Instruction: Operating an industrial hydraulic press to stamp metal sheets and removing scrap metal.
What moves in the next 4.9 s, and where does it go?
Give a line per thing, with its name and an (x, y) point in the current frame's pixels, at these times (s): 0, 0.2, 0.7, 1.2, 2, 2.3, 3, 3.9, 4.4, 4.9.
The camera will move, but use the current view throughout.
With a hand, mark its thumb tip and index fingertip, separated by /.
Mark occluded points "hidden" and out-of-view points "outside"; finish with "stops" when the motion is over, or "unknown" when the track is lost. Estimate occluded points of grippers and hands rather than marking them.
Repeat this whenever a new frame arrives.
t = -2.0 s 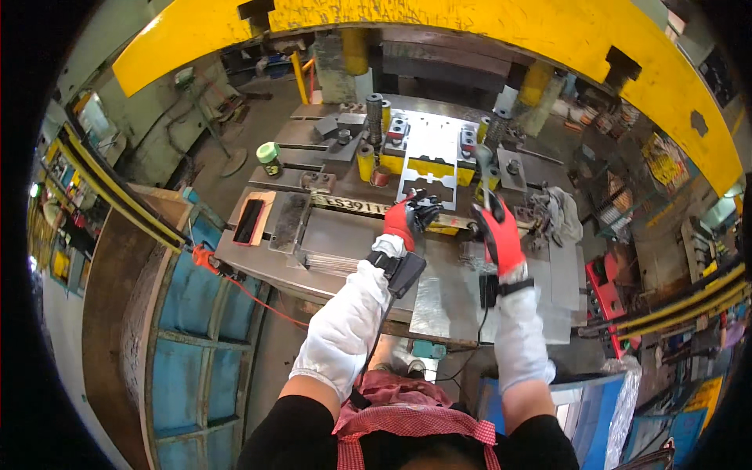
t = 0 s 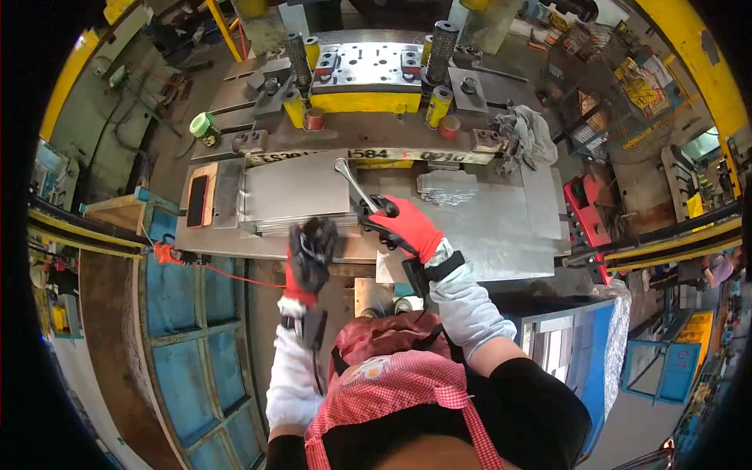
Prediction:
red-handled metal pickup tool: (362, 195) (370, 199) (410, 245) (416, 174) (405, 161) (494, 206) (513, 241) stops
rectangular metal sheet: (297, 186) (303, 187) (326, 161) (380, 93) (370, 96) (373, 92) stops
left hand: (298, 236)/(318, 225) (293, 216)/(299, 216) (311, 191)/(312, 181) (358, 103)/(353, 108) (351, 133)/(366, 136) (354, 129)/(364, 132) (355, 130)/(367, 132) (356, 127)/(366, 131) (354, 127)/(361, 130) (357, 130)/(376, 126)
right hand: (372, 219)/(376, 217) (376, 233)/(385, 230) (422, 281)/(411, 254) (421, 203)/(411, 192) (411, 186)/(408, 186) (485, 218)/(486, 204) (505, 240)/(501, 242) stops

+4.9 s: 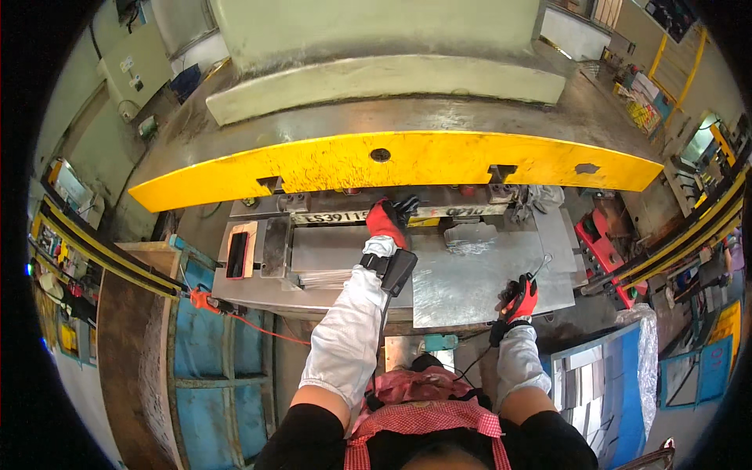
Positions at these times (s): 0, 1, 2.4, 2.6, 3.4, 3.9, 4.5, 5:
red-handled metal pickup tool: (533, 275) (483, 211) (523, 269) (536, 278) (530, 279) stops
rectangular metal sheet: (393, 159) (390, 163) (400, 146) stops
left hand: (386, 195)/(401, 192) (383, 195)/(397, 197) (367, 183)/(375, 178) (347, 247)/(341, 233) (331, 318)/(321, 302) stops
right hand: (525, 278)/(521, 280) (476, 234)/(483, 215) (513, 285)/(517, 267) (530, 285)/(527, 278) (522, 285)/(521, 285) stops

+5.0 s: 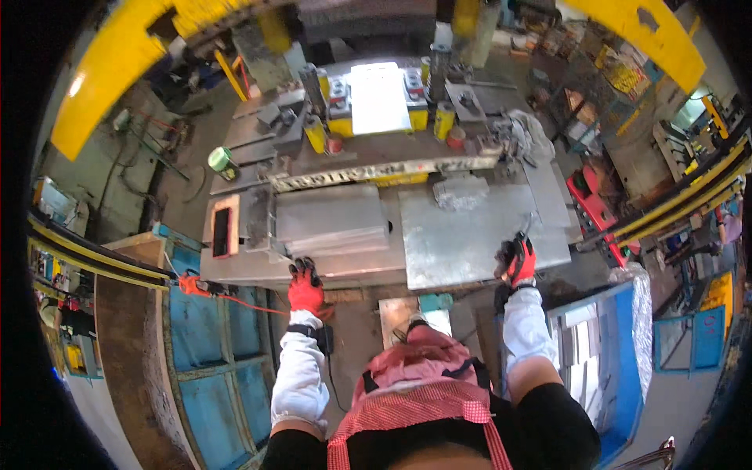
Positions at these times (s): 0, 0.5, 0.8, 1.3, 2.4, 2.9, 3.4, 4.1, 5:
red-handled metal pickup tool: (522, 237) (514, 198) (405, 97) (501, 191) (479, 234) (497, 221) (498, 209) (435, 214) (481, 172)
rectangular metal sheet: (380, 99) (380, 99) (380, 99) (376, 99) (343, 223) (340, 247) (359, 237) (388, 211) (377, 110)
small stamped metal plate: hidden hidden hidden (475, 152) (457, 188) (462, 189) (456, 187) stops
left hand: (320, 285)/(307, 267) (322, 285)/(306, 268) (356, 251)/(344, 247) (367, 122)/(378, 117) (295, 207)/(292, 196) (288, 238)/(288, 222) (317, 215)/(314, 208) (316, 184)/(334, 177) (357, 153)/(374, 149)
right hand: (518, 237)/(514, 239) (505, 213)/(504, 198) (416, 117)/(404, 111) (500, 211)/(491, 194) (486, 251)/(478, 234) (494, 242)/(485, 228) (492, 226)/(487, 212) (451, 240)/(435, 212) (471, 183)/(474, 170)

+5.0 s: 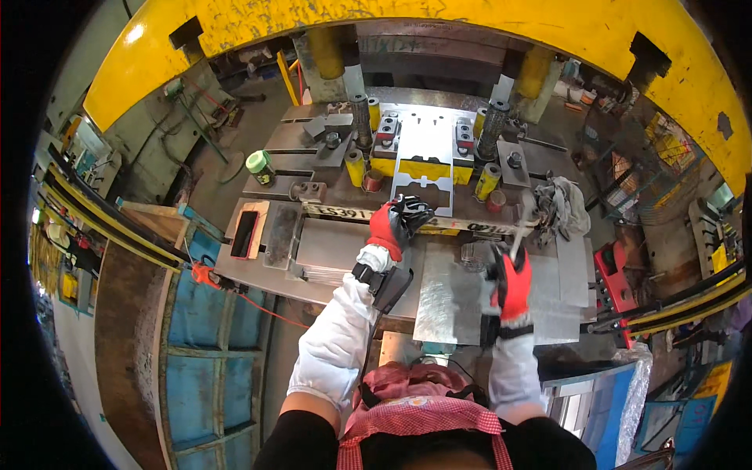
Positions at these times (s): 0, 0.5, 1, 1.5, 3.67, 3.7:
red-handled metal pickup tool: (515, 244) (530, 317) (525, 310) (534, 299) (544, 298) (542, 300)
left hand: (397, 198)/(415, 198) (402, 194)/(418, 194) (402, 192)/(417, 194) (409, 199)/(418, 196) stops
right hand: (501, 254)/(508, 240) (532, 322)/(522, 318) (532, 321)/(521, 313) (535, 308)/(525, 312) (551, 308)/(527, 307) (553, 308)/(529, 306)

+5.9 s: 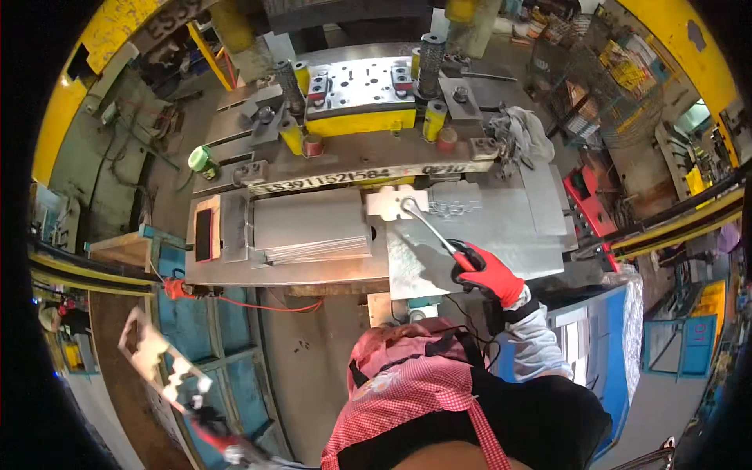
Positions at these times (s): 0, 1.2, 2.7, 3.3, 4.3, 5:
red-handled metal pickup tool: (443, 240) (519, 235) (342, 286) (291, 345) (266, 363) (149, 306)
left hand: (190, 409)/(193, 396) (316, 375)/(315, 377) (274, 424)/(275, 425) (177, 424)/(185, 430) stops
right hand: (462, 278)/(455, 245) (494, 236)/(485, 229) (365, 307)/(352, 291) (301, 364)/(303, 349) (276, 378)/(273, 365) (164, 327)/(161, 309)

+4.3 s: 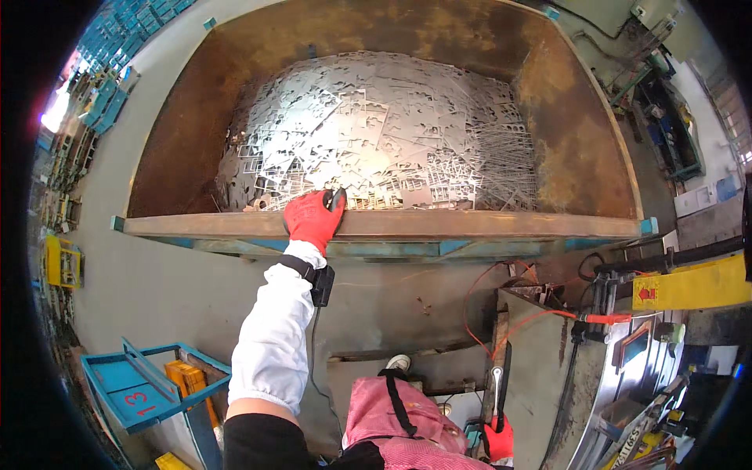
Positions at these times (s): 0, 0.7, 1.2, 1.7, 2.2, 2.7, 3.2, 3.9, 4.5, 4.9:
red-handled metal pickup tool: (496, 405) (604, 255) (584, 189) (585, 187) (590, 191) stops
left hand: (342, 197)/(327, 195) (341, 200)/(329, 196) (337, 207)/(329, 196) (329, 207)/(328, 192) stops
right hand: (485, 426)/(495, 416) (570, 272)/(587, 264) (554, 210)/(571, 202) (552, 209)/(563, 201) (555, 222)/(562, 207) (551, 221)/(560, 204) (555, 231)/(557, 204) (553, 226)/(553, 201) (548, 224)/(559, 209) (550, 217)/(561, 207)

